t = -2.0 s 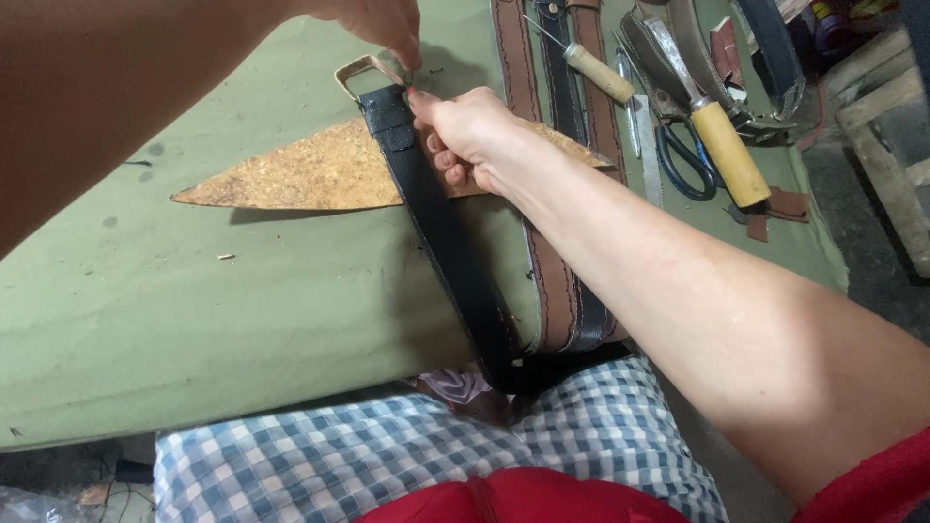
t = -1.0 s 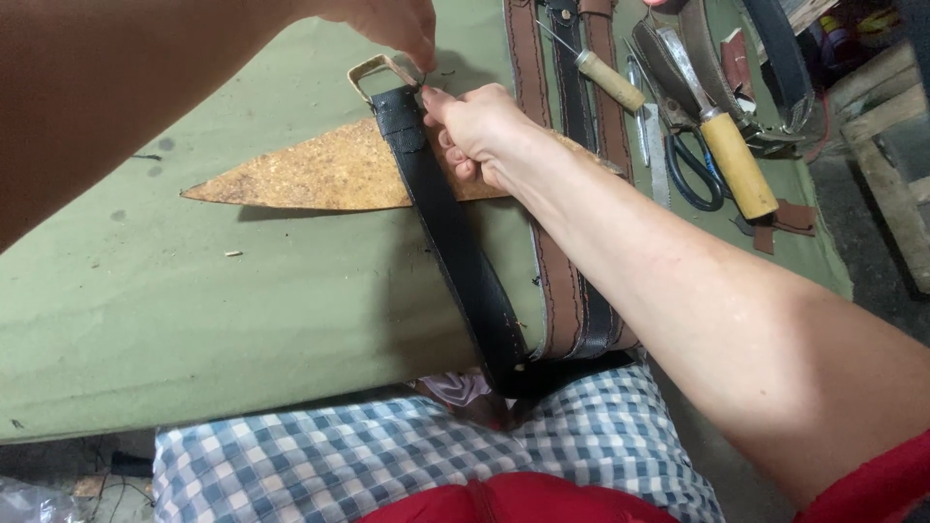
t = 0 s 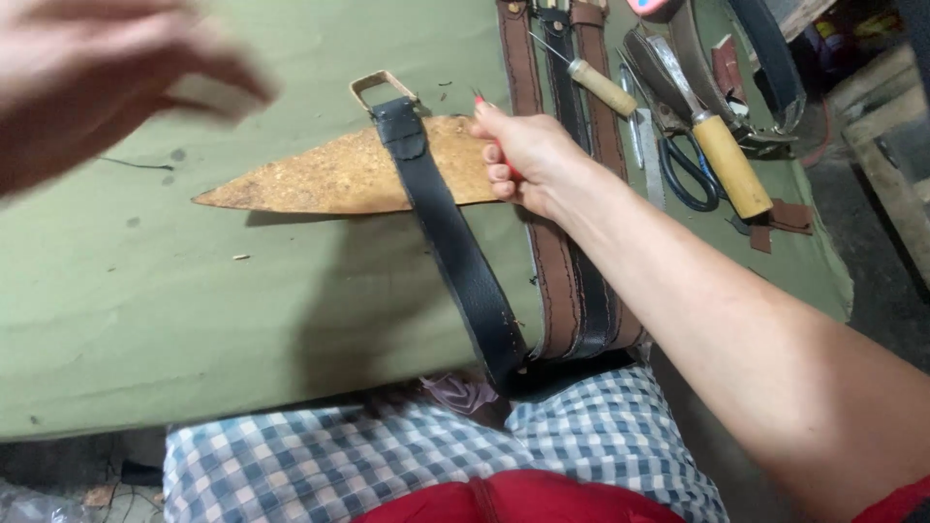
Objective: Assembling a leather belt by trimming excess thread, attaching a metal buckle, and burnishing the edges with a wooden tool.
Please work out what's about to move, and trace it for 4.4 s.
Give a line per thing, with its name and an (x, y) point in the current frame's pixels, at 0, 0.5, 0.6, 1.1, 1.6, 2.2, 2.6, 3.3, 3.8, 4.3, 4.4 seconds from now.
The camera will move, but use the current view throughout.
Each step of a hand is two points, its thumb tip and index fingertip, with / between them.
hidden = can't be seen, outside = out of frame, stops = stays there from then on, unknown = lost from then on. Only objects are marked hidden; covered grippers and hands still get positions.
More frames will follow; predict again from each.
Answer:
red thread snips: (494, 134) (532, 198) (545, 199) (658, 180) (652, 193) (643, 195) (633, 198) stops
curved tan cork-like board: (371, 171) (371, 171) (371, 171) (446, 165) (445, 167) (388, 180) stops
left hand: (185, 88)/(214, 116) (64, 477)/(109, 409) (135, 301)/(189, 276) (372, 167)/(357, 160) (359, 122)/(352, 126) (378, 116)/(365, 115) (388, 112)/(376, 120) (396, 108)/(386, 101) (394, 100)/(390, 95) stops
right hand: (476, 105)/(471, 133) (511, 124)/(508, 153) (526, 126)/(523, 156) (658, 175)/(667, 182) (643, 193)/(656, 176) (521, 120)/(513, 118) (436, 135)/(432, 92) (452, 131)/(436, 93) (447, 113)/(443, 95) (441, 94)/(442, 116) (445, 88)/(444, 113)

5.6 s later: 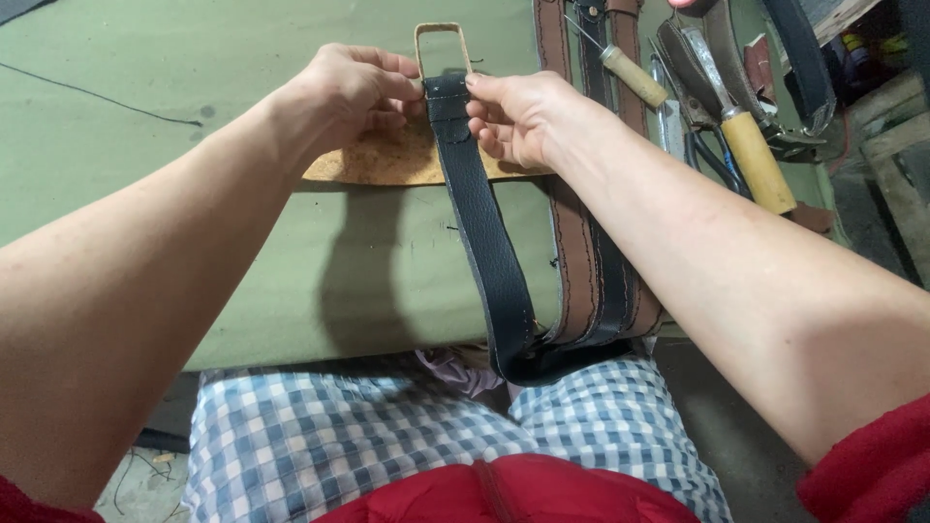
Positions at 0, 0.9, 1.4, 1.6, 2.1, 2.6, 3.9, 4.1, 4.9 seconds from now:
left hand: (419, 95)/(416, 75) (425, 98)/(417, 85) (414, 109)/(414, 103) (402, 108)/(398, 84) (430, 87)/(414, 90) (427, 91)/(421, 106) (418, 83)/(413, 95) stops
right hand: (463, 78)/(470, 96) (464, 79)/(473, 93) (462, 82)/(470, 92) (464, 82)/(471, 90) (467, 78)/(472, 90) (466, 81)/(472, 93) (485, 99)/(471, 88) (474, 83)/(470, 88) (475, 93)/(471, 88)

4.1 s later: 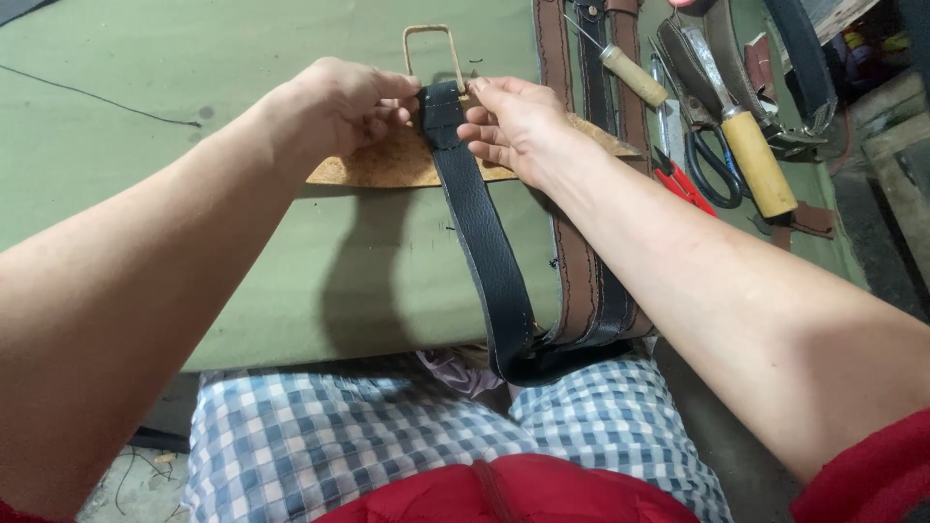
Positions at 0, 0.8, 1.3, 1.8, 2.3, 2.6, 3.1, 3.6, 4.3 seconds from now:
left hand: (417, 86)/(413, 92) (418, 88)/(413, 93) (417, 81)/(415, 92) (416, 91)/(411, 94) (444, 103)/(422, 81) (446, 99)/(436, 83) (455, 114)/(439, 108) (452, 127)/(448, 126) (442, 121)/(437, 124)
right hand: (474, 84)/(470, 89) (474, 94)/(471, 89) (457, 228)/(500, 212) (457, 240)/(495, 216) (469, 128)/(478, 126) (461, 124)/(461, 126) (459, 130)/(463, 135) (458, 137)/(465, 140) (455, 143)/(464, 146)

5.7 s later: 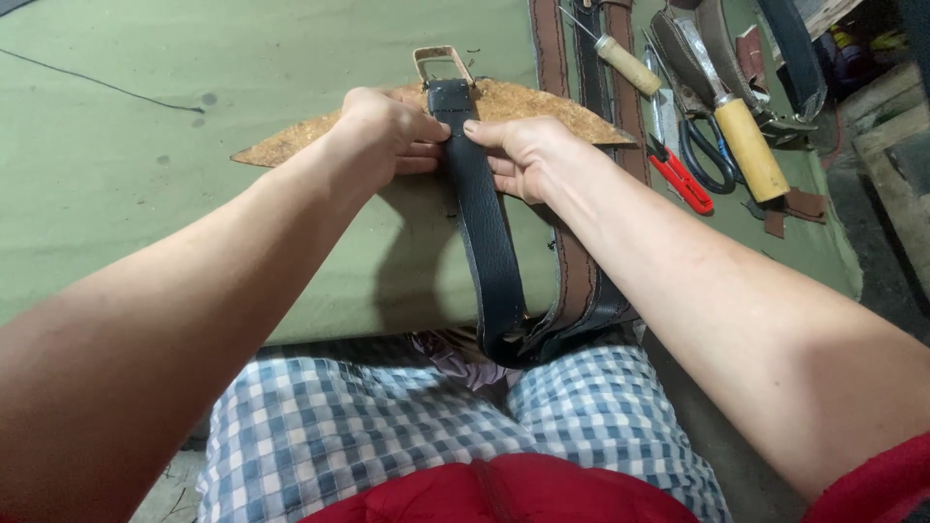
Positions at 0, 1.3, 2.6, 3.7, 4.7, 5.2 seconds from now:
wooden-handled awl: (625, 64) (625, 64) (625, 64) (625, 64) (615, 55) outside
left hand: (454, 133)/(432, 122) (456, 128)/(445, 140) (425, 120)/(424, 118) (446, 116)/(419, 122) (452, 133)/(420, 132) (452, 133)/(428, 138)
right hand: (463, 130)/(468, 127) (459, 136)/(474, 138) (464, 142)/(475, 138) (464, 142)/(474, 141) (602, 40)/(625, 41) (661, 1)/(676, 8)

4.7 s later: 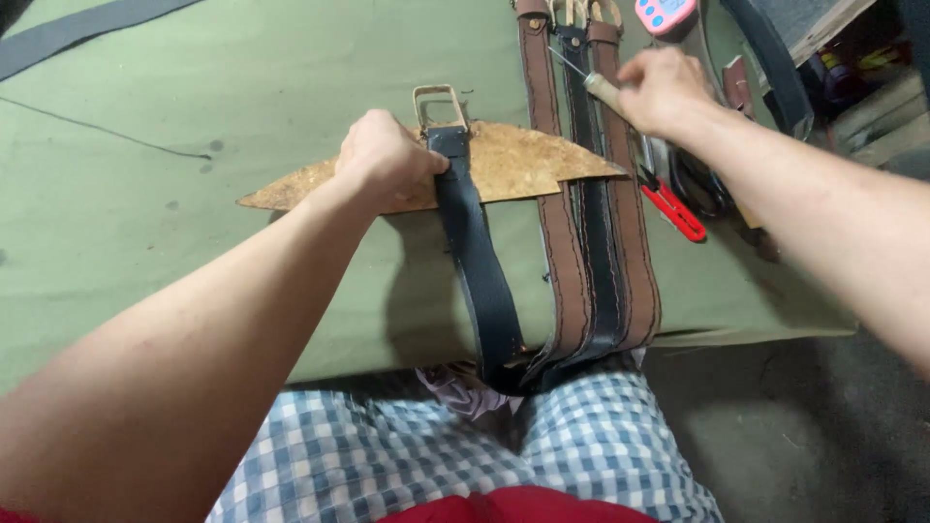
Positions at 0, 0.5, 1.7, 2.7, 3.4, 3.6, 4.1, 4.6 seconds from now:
wooden-handled awl: (604, 92) (660, 22) (505, 93) (478, 79) (459, 77) (461, 75) (464, 76) (490, 68)
chisel with thick wooden handle: (744, 206) (744, 206) (744, 206) (744, 206) (744, 206) (744, 206) (744, 206) (728, 107)
left hand: (450, 167)/(419, 168) (450, 168)/(426, 173) (444, 179)/(423, 164) (445, 184)/(420, 170) (427, 187)/(424, 170) (437, 172)/(439, 153) (478, 116)/(467, 81) (484, 114)/(476, 101)
right hand: (592, 78)/(614, 77) (647, 41)/(661, 47) (498, 98)/(497, 102) (477, 80)/(478, 99) (453, 92)/(459, 102) (461, 89)/(461, 96) (464, 75)/(473, 66) (696, 141)/(700, 138)

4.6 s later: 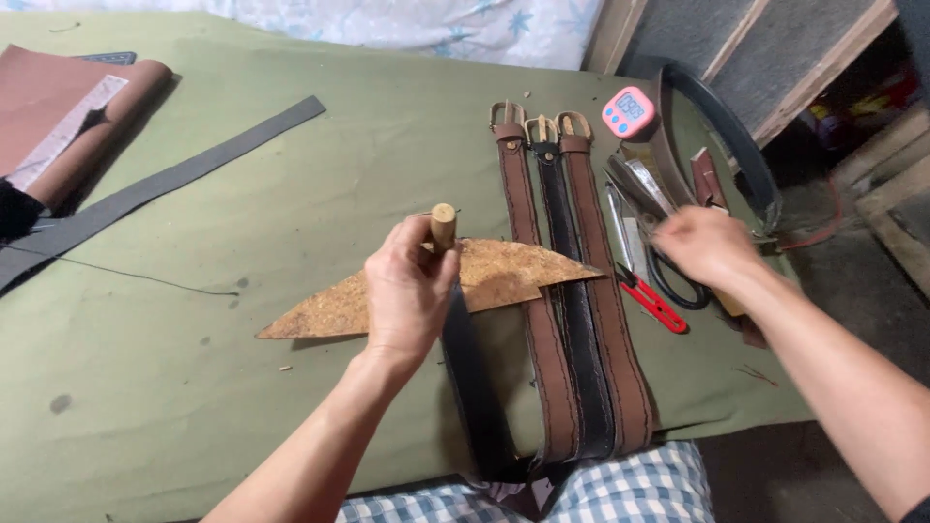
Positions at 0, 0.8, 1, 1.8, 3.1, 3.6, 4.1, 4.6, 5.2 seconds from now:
chisel with thick wooden handle: (671, 218) (669, 150) (493, 243) (479, 254) (504, 145) (450, 200) (452, 284) (496, 293) (472, 253)
left hand: (453, 248)/(444, 239) (458, 247)/(451, 241) (450, 246)/(446, 239) (444, 245)/(433, 249) (443, 249)/(427, 262) (442, 251)/(427, 263) (448, 252)/(432, 263) stops
right hand: (655, 240)/(661, 235) (646, 217)/(661, 195) (517, 290)/(526, 251) (504, 307)/(513, 254) (504, 245)/(534, 193) (483, 275)/(502, 226) (484, 348)/(493, 288) (514, 356)/(528, 301) (489, 311)/(508, 263)

